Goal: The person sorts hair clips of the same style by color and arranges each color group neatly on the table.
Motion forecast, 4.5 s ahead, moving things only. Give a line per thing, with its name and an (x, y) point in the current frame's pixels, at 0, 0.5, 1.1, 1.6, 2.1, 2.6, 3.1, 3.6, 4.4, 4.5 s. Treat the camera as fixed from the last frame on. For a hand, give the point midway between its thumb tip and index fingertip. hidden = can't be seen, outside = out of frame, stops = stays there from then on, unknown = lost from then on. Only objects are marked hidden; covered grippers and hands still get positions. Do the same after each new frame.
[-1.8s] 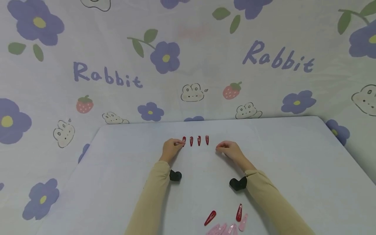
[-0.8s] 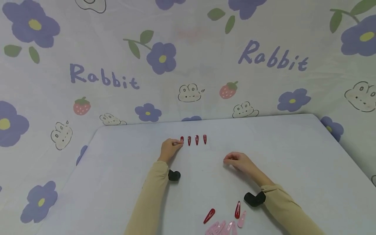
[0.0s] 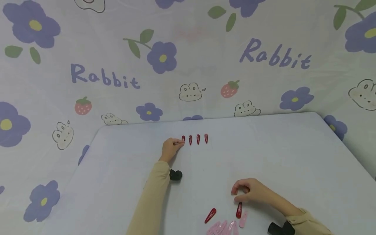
red snap hair clip: (239, 210) (239, 210) (234, 205) (237, 201) (237, 201) (237, 196) (236, 193) (228, 163) (216, 142) (217, 140)
right hand: (232, 189) (234, 195) (233, 195) (235, 192) (236, 191) (234, 185) (233, 184) (228, 157) (218, 138) (218, 137)

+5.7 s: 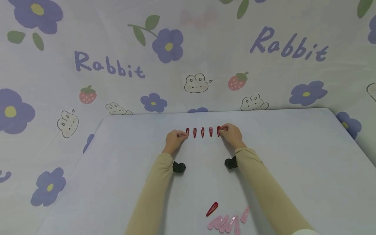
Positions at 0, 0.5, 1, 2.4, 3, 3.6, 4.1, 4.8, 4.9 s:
red snap hair clip: (212, 209) (212, 209) (212, 209) (212, 209) (212, 209) (212, 210) (215, 205) (219, 202) (219, 200)
right hand: (221, 130) (223, 131) (223, 132) (224, 181) (218, 191) (216, 196) (220, 197) (218, 188) (219, 187)

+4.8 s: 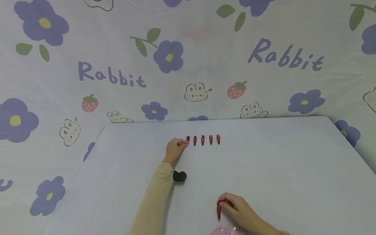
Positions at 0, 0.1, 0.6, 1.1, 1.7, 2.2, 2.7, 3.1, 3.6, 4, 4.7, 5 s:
red snap hair clip: (219, 211) (219, 209) (219, 207) (222, 200) (227, 179) (230, 155) (231, 144) (229, 140) (227, 138) stops
right hand: (219, 195) (220, 195) (219, 197) (222, 193) (228, 173) (231, 152) (231, 142) (230, 139) stops

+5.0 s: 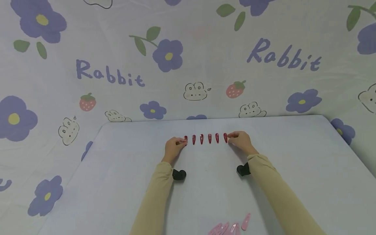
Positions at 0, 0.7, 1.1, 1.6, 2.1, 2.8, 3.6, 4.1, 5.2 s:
pink snap hair clip: (215, 228) (215, 228) (215, 228) (215, 228) hidden hidden (213, 227) (211, 230) (207, 216)
left hand: (190, 140) (187, 139) (187, 145) (204, 181) (218, 208) (217, 212) (219, 216) (212, 218) (211, 207)
right hand: (229, 137) (231, 143) (232, 148) (225, 177) (224, 211) (224, 214) (226, 217) (225, 214) (225, 217)

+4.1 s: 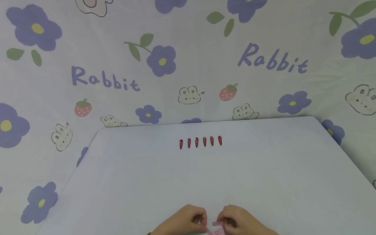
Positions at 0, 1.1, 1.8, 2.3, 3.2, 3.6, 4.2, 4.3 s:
pink snap hair clip: (208, 230) (204, 217) (186, 186) (180, 164) (180, 157) stops
left hand: (208, 217) (207, 207) (192, 179) (185, 159) (185, 155) stops

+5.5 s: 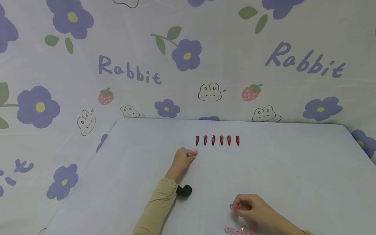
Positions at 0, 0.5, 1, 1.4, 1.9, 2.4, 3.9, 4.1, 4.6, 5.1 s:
pink snap hair clip: (234, 210) (229, 187) (215, 163) (209, 156) (205, 154) stops
right hand: (233, 203) (228, 181) (217, 159) (211, 152) (208, 150) (209, 151) (207, 149) (207, 148) (212, 145) (225, 147)

